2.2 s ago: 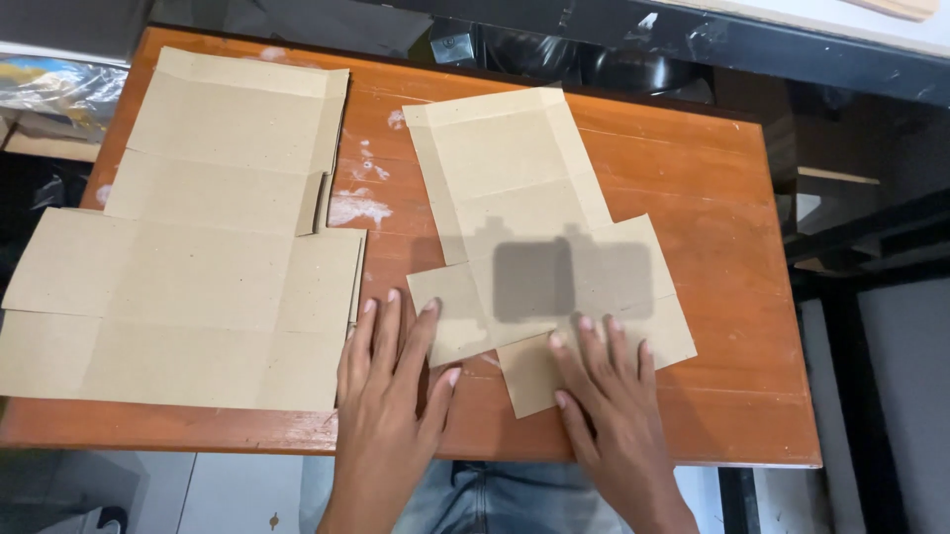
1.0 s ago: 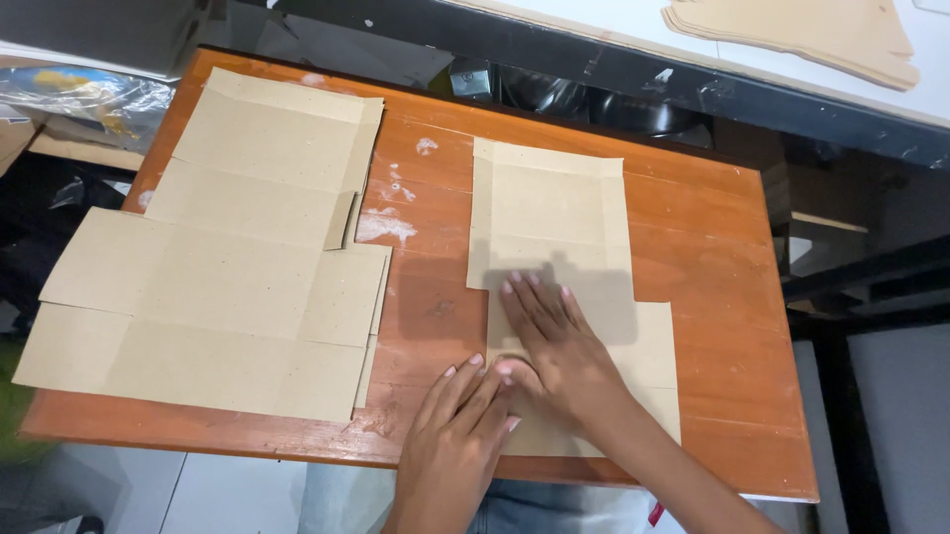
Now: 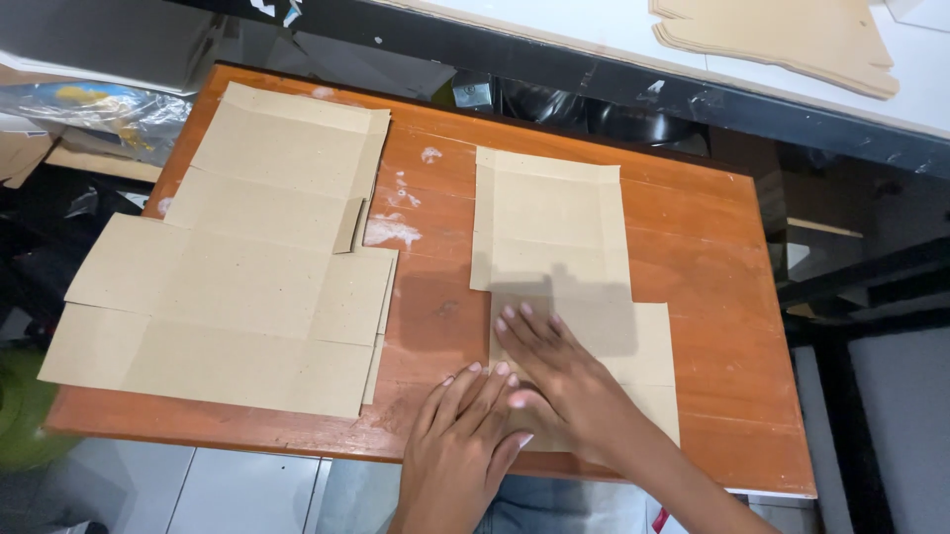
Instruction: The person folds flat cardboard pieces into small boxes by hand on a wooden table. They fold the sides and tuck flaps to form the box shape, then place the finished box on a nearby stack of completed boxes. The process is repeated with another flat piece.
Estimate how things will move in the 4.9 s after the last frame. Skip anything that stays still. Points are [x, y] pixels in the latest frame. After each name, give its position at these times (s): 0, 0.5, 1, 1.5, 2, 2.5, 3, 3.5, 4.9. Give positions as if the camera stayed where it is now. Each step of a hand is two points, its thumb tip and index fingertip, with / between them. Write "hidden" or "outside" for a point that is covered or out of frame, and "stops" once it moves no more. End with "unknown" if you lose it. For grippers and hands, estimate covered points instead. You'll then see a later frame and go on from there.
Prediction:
flat brown cardboard box blank: [561, 298] [564, 299] [568, 295] [564, 319] [563, 313] [551, 313] [551, 313] [554, 313] [566, 326]
left hand: [525, 429]/[513, 385] [530, 433]/[515, 384] [522, 425]/[523, 381] [511, 351]/[484, 298] [523, 365]/[501, 309] [519, 385]/[496, 324] [519, 383]/[498, 323] [520, 386]/[499, 325] [528, 312]/[493, 272]
right hand: [511, 397]/[497, 326] [527, 395]/[520, 319] [529, 372]/[535, 293] [512, 410]/[517, 332] [512, 356]/[497, 294] [498, 347]/[483, 287] [487, 347]/[486, 275] [489, 321]/[491, 253] [539, 267]/[528, 234]

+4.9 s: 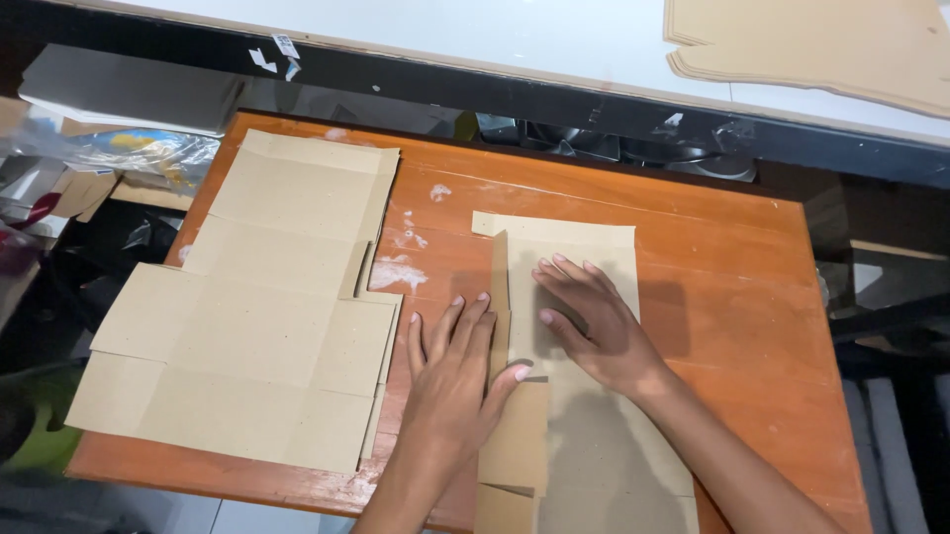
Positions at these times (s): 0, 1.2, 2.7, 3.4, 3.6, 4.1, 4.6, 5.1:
flat brown cardboard box blank: [572, 380] [553, 385] [548, 380] [554, 371] [555, 368] [554, 363] [565, 375] [586, 392]
left hand: [527, 367]/[494, 319] [533, 386]/[498, 325] [528, 383]/[492, 316] [525, 377]/[491, 315] [525, 378]/[491, 315] [527, 377]/[493, 315] [527, 379]/[495, 315] [558, 304]/[549, 245]
right hand: [542, 314]/[534, 277] [484, 326]/[478, 271] [472, 270]/[476, 222] [480, 266]/[491, 231] [465, 288]/[475, 229] [463, 280]/[481, 224] [497, 282]/[495, 272] [587, 295]/[628, 244]

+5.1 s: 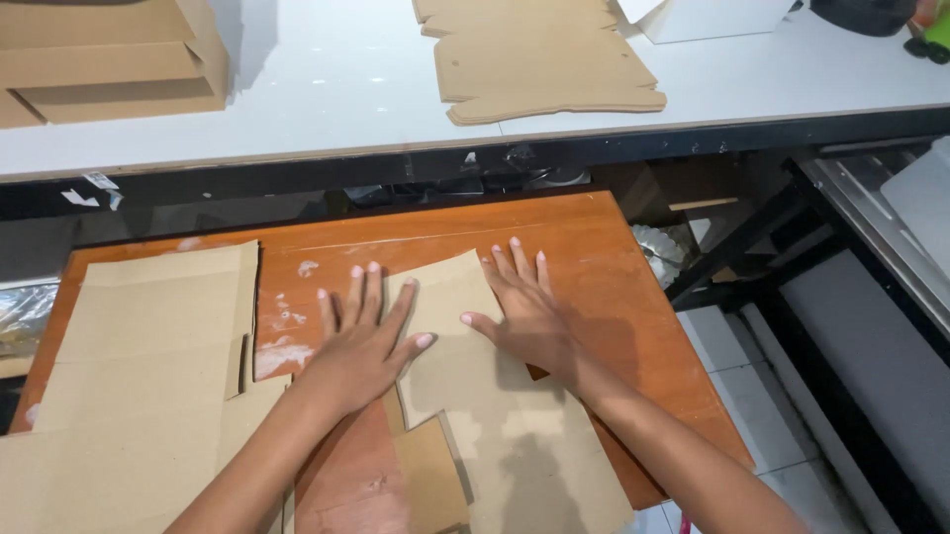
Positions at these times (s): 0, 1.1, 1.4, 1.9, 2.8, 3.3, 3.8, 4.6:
flat brown cardboard box blank: [482, 400] [459, 394] [455, 394] [454, 395] [459, 393] [461, 392] [462, 396] [449, 396]
left hand: [429, 333]/[413, 285] [435, 314]/[434, 280] [434, 313]/[433, 280] [432, 316]/[435, 281] [437, 313]/[434, 279] [436, 316]/[432, 274] [436, 318]/[441, 284] [442, 324]/[461, 292]
right hand: [457, 316]/[481, 263] [445, 277]/[440, 257] [470, 244]/[455, 256] [431, 261]/[452, 286] [454, 247]/[442, 261] [464, 314]/[456, 291] [445, 320]/[455, 279] [494, 400]/[516, 336]

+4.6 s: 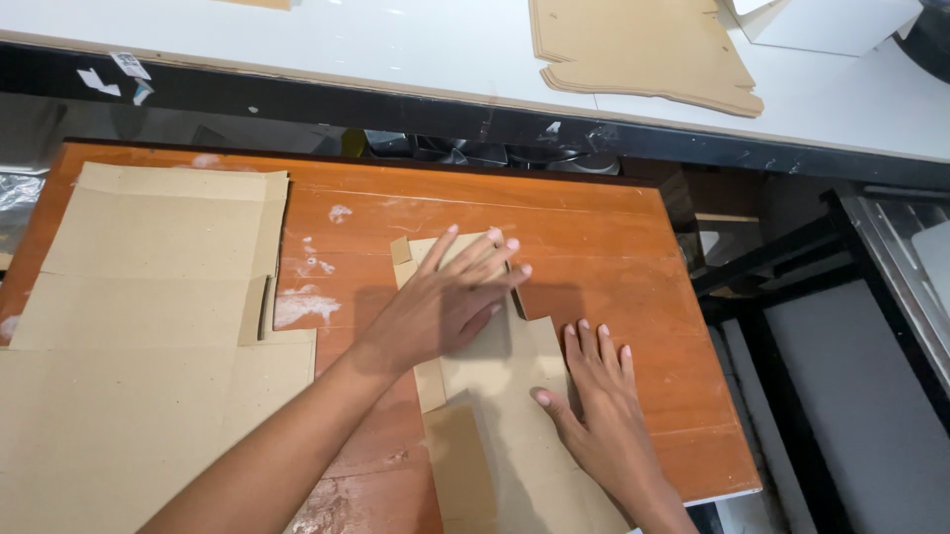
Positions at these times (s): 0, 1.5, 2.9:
left hand: [496, 304]/[526, 275] [517, 328]/[511, 313] [514, 394]/[529, 361]
right hand: [539, 392]/[567, 329] [537, 419]/[534, 363] [552, 471]/[543, 429]

